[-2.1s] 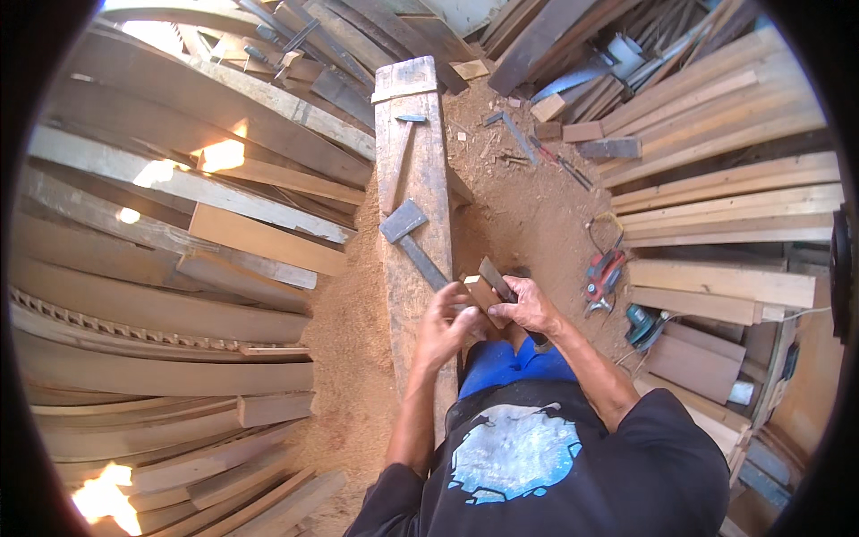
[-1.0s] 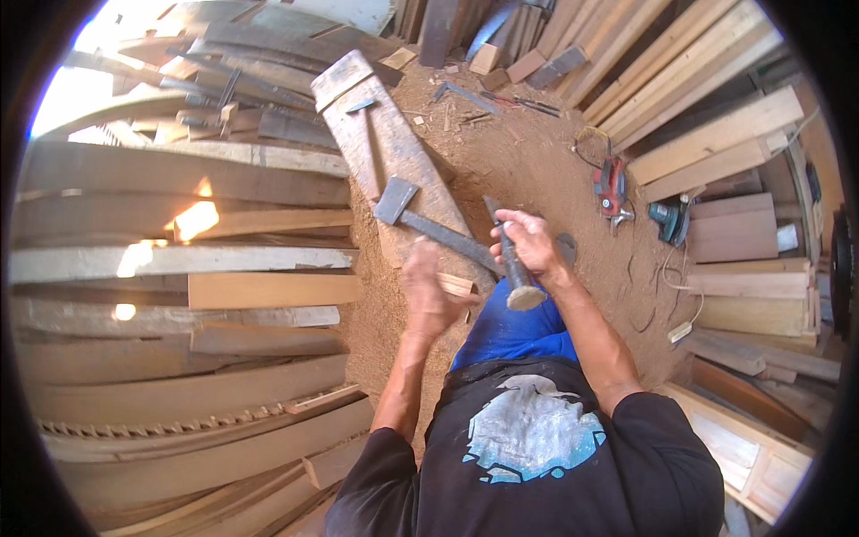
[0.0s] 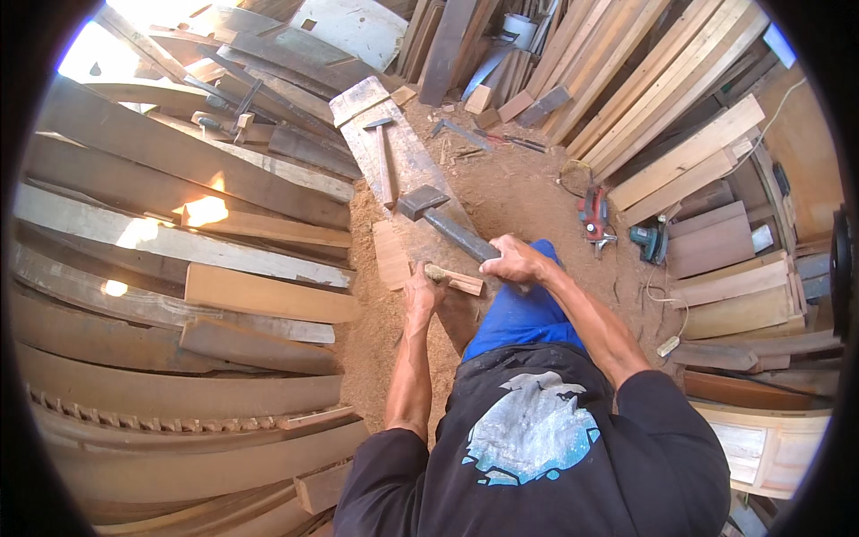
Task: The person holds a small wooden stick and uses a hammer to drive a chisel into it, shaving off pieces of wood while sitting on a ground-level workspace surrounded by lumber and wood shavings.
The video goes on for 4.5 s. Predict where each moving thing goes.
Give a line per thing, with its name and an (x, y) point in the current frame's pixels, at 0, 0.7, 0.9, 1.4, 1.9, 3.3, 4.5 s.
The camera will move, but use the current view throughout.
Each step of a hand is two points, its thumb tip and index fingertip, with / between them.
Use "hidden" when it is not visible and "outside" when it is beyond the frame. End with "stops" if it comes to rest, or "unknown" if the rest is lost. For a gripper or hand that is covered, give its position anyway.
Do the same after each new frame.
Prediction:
chisel with dark handle and pale mushroomed end: (431, 273) (387, 234) (400, 222) (402, 231) (430, 247) (464, 292) (539, 275)
heavy square-headed dark mallet: (452, 228) (645, 225) (675, 259) (676, 275) (674, 262) (475, 249) (492, 276)
small wooden stick: (459, 281) (459, 281) (459, 281) (459, 281) (459, 281) hidden (494, 291)
left hand: (446, 278)/(430, 262) (413, 217)/(403, 220) (420, 215)/(408, 211) (423, 213)/(410, 217) (446, 230)/(437, 230) (502, 307)/(507, 293) (449, 273)/(462, 279)
right hand: (487, 270)/(496, 266) (608, 255)/(609, 224) (633, 283)/(639, 253) (621, 310)/(633, 271) (607, 295)/(620, 253) (469, 267)/(479, 255) (517, 270)/(518, 273)

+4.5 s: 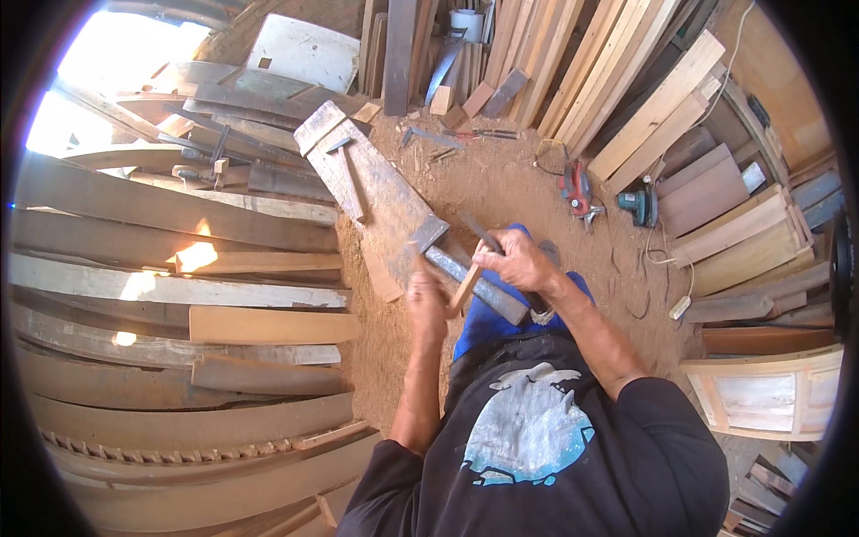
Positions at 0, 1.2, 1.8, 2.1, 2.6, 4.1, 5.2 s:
chisel with dark handle and pale mushroomed end: (503, 259) (504, 275) (530, 223) (506, 252) (435, 185) (377, 249) (369, 271)
small wooden stick: (467, 285) (416, 278) (401, 282) (405, 281) (407, 292) (396, 303) hidden
left hand: (421, 274)/(435, 279) (416, 278)/(410, 266) (400, 283)/(394, 274) (416, 284)/(409, 277) (420, 294)/(411, 284) (414, 299)/(410, 291) (411, 292)/(405, 274)
right hand: (479, 258)/(482, 261) (502, 271)/(491, 244) (510, 244)/(504, 230) (495, 253)/(493, 234) (427, 220)/(429, 199) (354, 263)/(365, 255) (354, 295)/(350, 273)

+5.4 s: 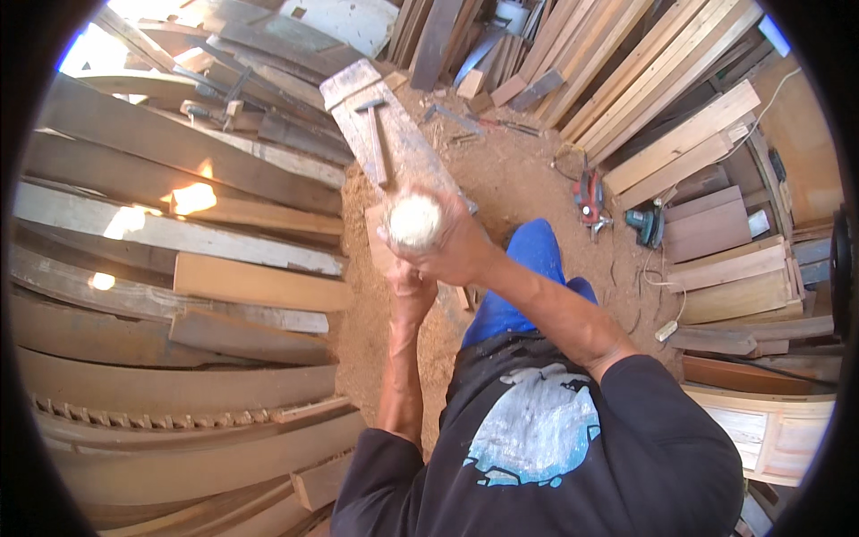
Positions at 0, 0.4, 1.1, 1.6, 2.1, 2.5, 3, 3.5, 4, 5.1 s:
chisel with dark handle and pale mushroomed end: (415, 224) (420, 202) (422, 219) (410, 217) (428, 217) (424, 226) (452, 220) (444, 234) (470, 209) (495, 198)
small wooden stick: hidden hidden hidden hidden hidden hidden (428, 261) (413, 252) (396, 242) (432, 254)
left hand: (431, 266)/(429, 246) (431, 253)/(433, 248) (435, 259)/(436, 250) (427, 257)/(428, 250) (424, 251)/(427, 243) (427, 256)/(429, 251) (422, 264)/(425, 256) (424, 258)/(424, 251) (361, 259)/(354, 245) (441, 262)/(435, 249)
right hand: (392, 251)/(395, 224) (390, 226)/(394, 206) (395, 236)/(400, 222) (396, 233)/(401, 213) (405, 234)/(412, 219) (411, 238)/(417, 211) (433, 233)/(439, 210) (425, 248)/(430, 224) (445, 216)/(456, 195) (457, 204)/(479, 184)

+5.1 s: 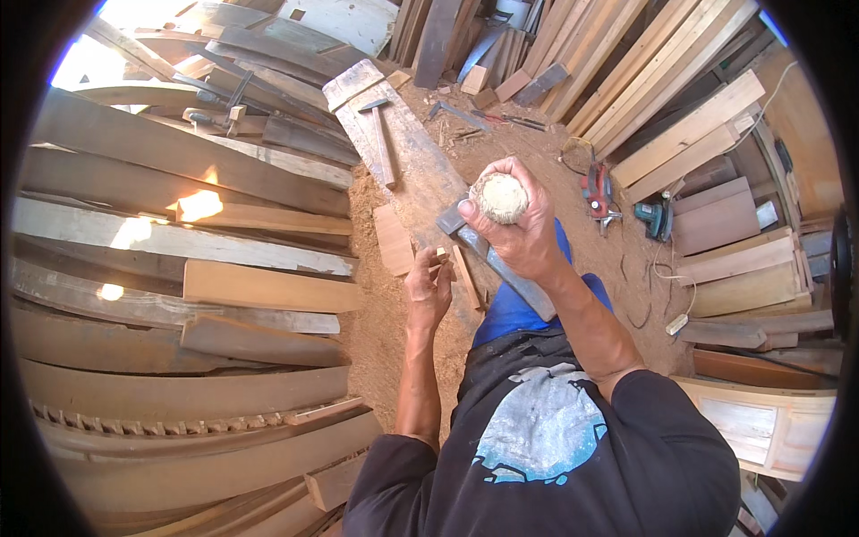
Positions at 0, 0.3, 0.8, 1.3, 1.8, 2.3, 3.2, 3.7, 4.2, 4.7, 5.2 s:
chisel with dark handle and pale mushroomed end: (499, 201) (505, 202) (493, 205) (476, 206) (470, 207) (469, 210) (455, 231) (440, 240) (443, 217) (443, 219) (448, 228)
right hand: (462, 210)/(483, 187) (470, 208)/(489, 186) (457, 210)/(477, 184) (440, 212)/(460, 187) (437, 216)/(456, 189) (434, 220)/(451, 194) (425, 242)/(439, 208) (407, 253)/(418, 216) (415, 230)/(427, 197) (413, 233)/(424, 200) (413, 237)/(425, 206)

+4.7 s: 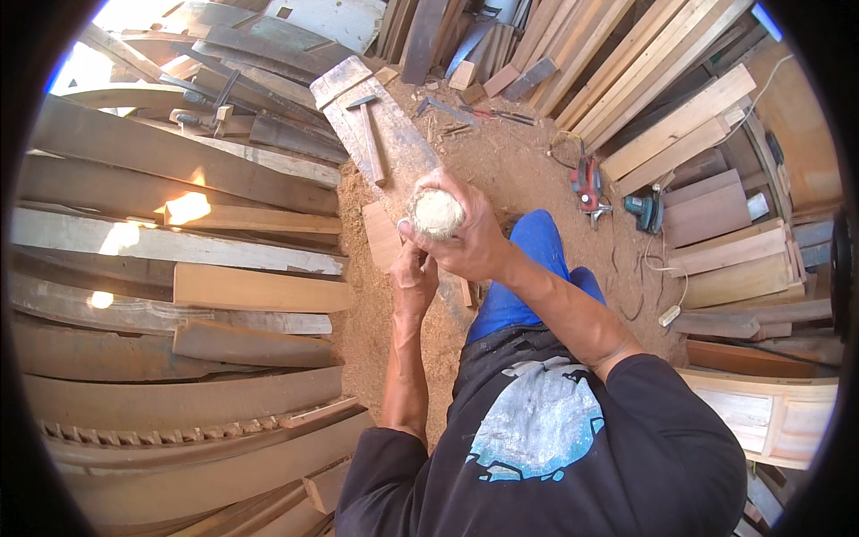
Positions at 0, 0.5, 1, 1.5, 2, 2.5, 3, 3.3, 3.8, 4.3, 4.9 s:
chisel with dark handle and pale mushroomed end: (435, 216) (440, 225) (436, 220) (429, 221) (422, 213) (422, 238) (424, 227) (439, 226) (423, 237) (423, 228) (426, 235)
right hand: (405, 231)/(416, 197) (405, 235)/(417, 204) (408, 234)/(417, 199) (402, 239)/(409, 204) (392, 227)/(404, 198) (391, 258)/(402, 221) (400, 243)/(410, 211) (416, 240)/(422, 215) (402, 253)/(406, 224) (400, 245)/(407, 217) (405, 254)/(409, 221)

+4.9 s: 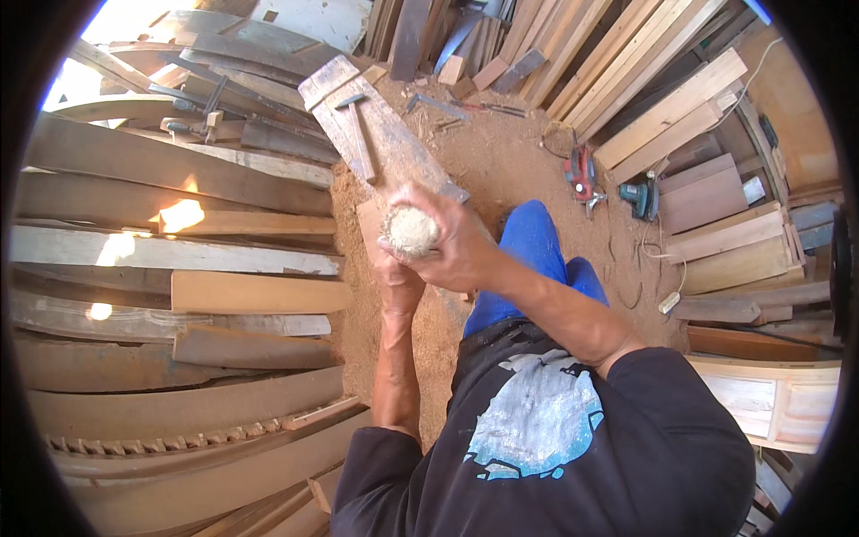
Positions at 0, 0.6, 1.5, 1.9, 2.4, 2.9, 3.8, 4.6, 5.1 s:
chisel with dark handle and pale mushroomed end: (411, 232) (402, 213) (392, 205) (405, 221) (411, 219) (412, 227) (415, 251) (464, 301) (525, 251)
small wooden stick: hidden hidden hidden hidden hidden hidden hidden (370, 263) (428, 232)
left hand: (426, 248)/(419, 228) (417, 235)/(408, 218) (413, 242)/(403, 225) (422, 244)/(409, 222) (420, 251)/(413, 233) (419, 253)/(416, 230) (405, 255)/(404, 242) (345, 255)/(352, 242) (418, 227)/(428, 207)
right hand: (391, 253)/(393, 219) (382, 215)/(389, 191) (384, 229)/(385, 205) (388, 232)/(394, 213) (388, 236)/(394, 213) (391, 239)/(400, 216) (398, 260)/(404, 239) (467, 310)/(458, 307) (549, 307)/(516, 255)

